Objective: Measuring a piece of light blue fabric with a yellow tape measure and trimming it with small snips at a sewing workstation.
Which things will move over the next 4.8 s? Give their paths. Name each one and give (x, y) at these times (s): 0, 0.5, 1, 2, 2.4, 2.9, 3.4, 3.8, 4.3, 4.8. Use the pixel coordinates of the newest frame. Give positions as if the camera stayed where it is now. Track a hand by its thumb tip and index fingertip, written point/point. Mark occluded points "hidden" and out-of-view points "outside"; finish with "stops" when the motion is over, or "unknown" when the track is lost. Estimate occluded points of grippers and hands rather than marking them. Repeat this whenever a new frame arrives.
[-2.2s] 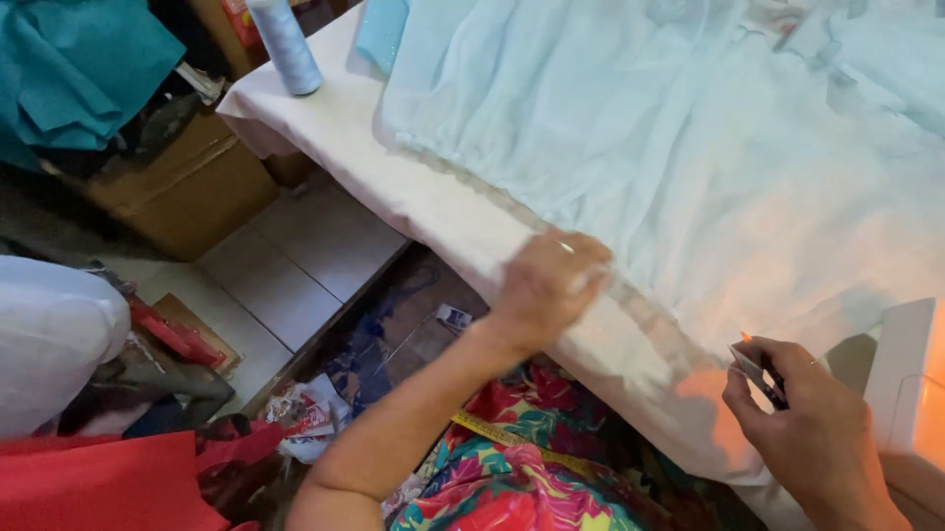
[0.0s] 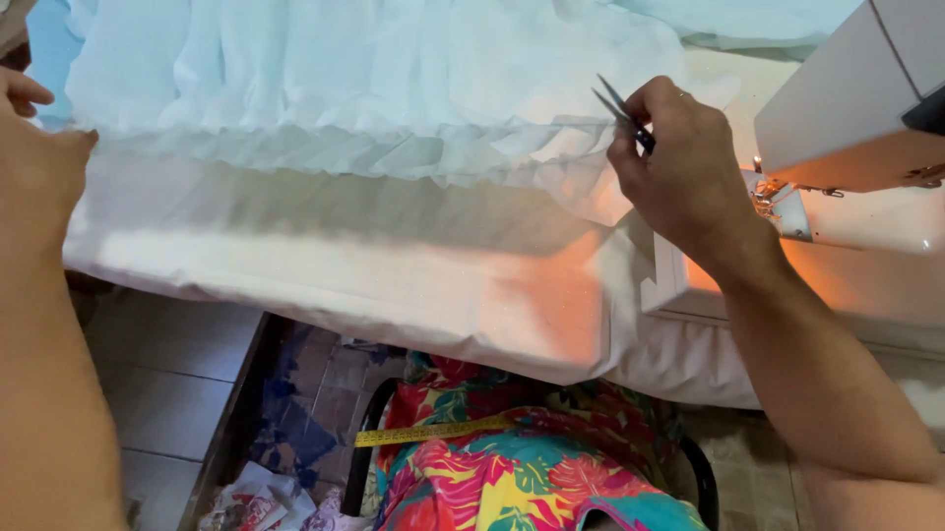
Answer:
gathered light blue sheer fabric: (384, 81) (371, 80) (358, 69) (448, 111) (491, 73) (456, 119) (458, 119) (472, 138) (454, 154) (451, 152)
small dark blue thread snips: (629, 119) (642, 146) (661, 157) (570, 204) (566, 152) (586, 234) (581, 252) (570, 288) (544, 281) (510, 274)
right hand: (625, 130)/(633, 124) (633, 159)/(617, 155) (641, 160)/(658, 150) (507, 235)/(530, 207) (518, 161)/(530, 148) (533, 233)/(542, 222) (528, 249)/(537, 237) (534, 305)/(528, 303) (529, 252)/(550, 319) (511, 258)/(547, 302)

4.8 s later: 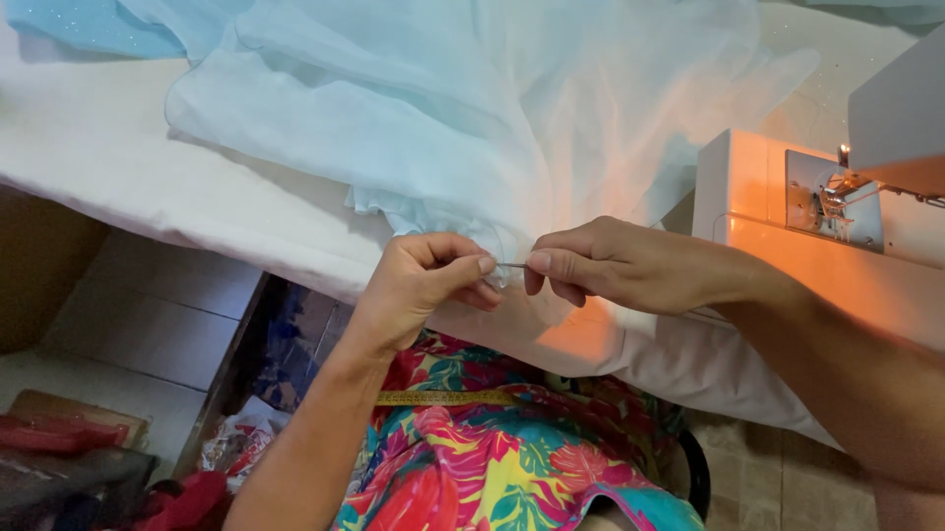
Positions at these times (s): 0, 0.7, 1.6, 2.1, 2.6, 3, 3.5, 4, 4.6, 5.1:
gathered light blue sheer fabric: (472, 111) (469, 112) (479, 111) (481, 109) (477, 111) (479, 109) (483, 101) (509, 95) (489, 117) (488, 117)
small dark blue thread snips: (526, 267) (522, 267) (513, 267) (515, 266) (514, 267) (515, 262) (541, 211) (537, 235) (560, 283) (558, 282)
right hand: (529, 249)/(565, 303) (524, 252)/(561, 302) (527, 258)/(554, 292) (532, 251)/(550, 299) (531, 253)/(545, 301) (532, 249)/(544, 295) (506, 238)/(488, 212) (518, 249)/(503, 229) (550, 249)/(549, 319) (547, 252)/(546, 317)

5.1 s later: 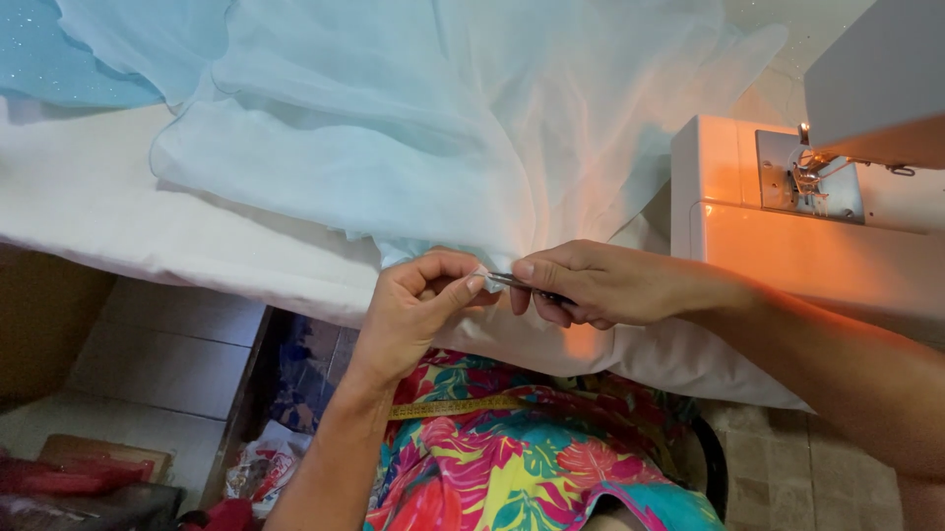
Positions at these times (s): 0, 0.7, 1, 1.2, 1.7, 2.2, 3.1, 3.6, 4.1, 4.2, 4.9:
small dark blue thread snips: (534, 288) (519, 286) (522, 286) (522, 286) (541, 283) (531, 285) (529, 286) (530, 286) (506, 278) stops

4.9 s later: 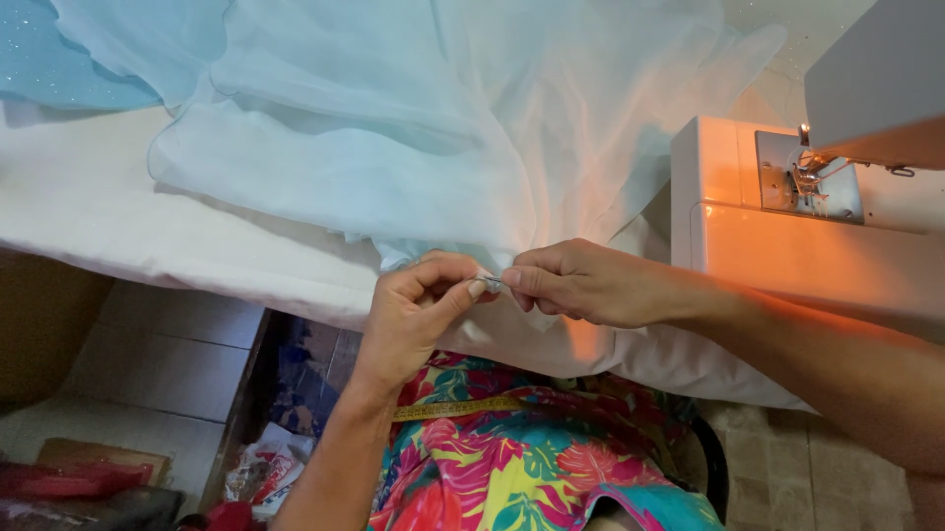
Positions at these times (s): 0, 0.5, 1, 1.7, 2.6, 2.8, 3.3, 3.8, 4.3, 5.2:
gathered light blue sheer fabric: (449, 136) (449, 132) (446, 131) (455, 117) (462, 114) (462, 109) stops
small dark blue thread snips: (501, 280) (528, 253) (507, 282) (563, 256) (586, 197) (600, 212) (532, 283) stops
left hand: (486, 281)/(489, 273) (475, 282)/(479, 259) (463, 285)/(471, 254) (493, 237)/(491, 236) (495, 233)/(486, 254) (492, 230)/(490, 245) (483, 225)/(488, 240) (480, 230)/(481, 243) stops
right hand: (510, 266)/(527, 313) (495, 281)/(498, 264) (493, 288)/(499, 262) (502, 278)/(529, 245) (528, 201)/(538, 180) (553, 210)/(567, 186) (537, 242)/(495, 284) (531, 239)/(492, 284) stops

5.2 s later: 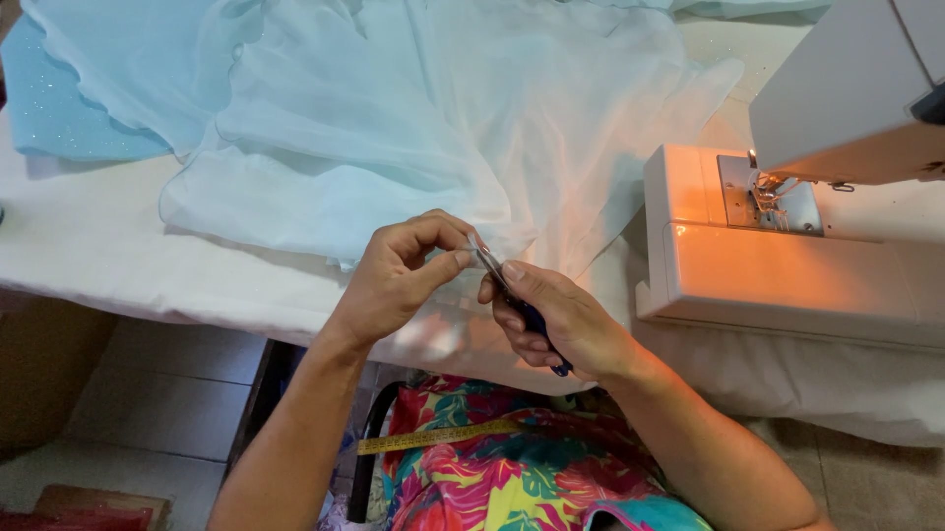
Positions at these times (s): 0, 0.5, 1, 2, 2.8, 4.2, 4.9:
gathered light blue sheer fabric: (450, 145) (450, 144) (450, 144) (453, 143) (450, 147) (480, 187) (428, 53)
small dark blue thread snips: (515, 299) (513, 298) (513, 303) (513, 302) (535, 241) (866, 368) (866, 368)
left hand: (468, 255)/(467, 267) (471, 257)/(468, 269) (470, 258)/(470, 270) (470, 257)/(469, 269) (436, 257)/(440, 267) (302, 153)/(280, 183) outside
right hand: (511, 262)/(485, 303) (509, 259)/(488, 304) (499, 261)/(501, 312) (502, 264)/(504, 315) (502, 248)/(512, 237) (646, 384)/(637, 379) unknown

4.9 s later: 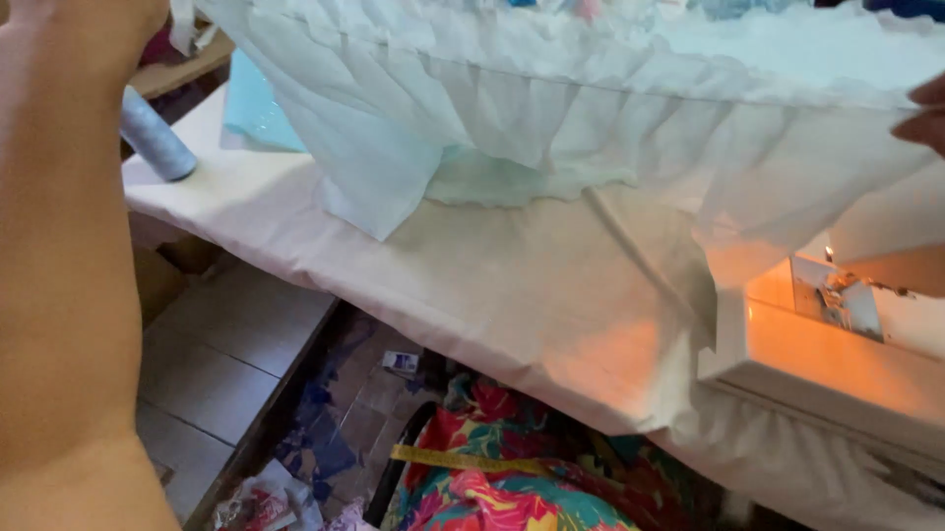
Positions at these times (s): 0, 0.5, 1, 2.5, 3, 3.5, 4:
gathered light blue sheer fabric: (561, 125) (571, 93) outside (544, 264) (522, 223) stops
yellow tape measure: (472, 463) (472, 463) (472, 463) (472, 463) (472, 463) (425, 455) (584, 529)
left hand: (185, 47)/(165, 64) outside outside unknown

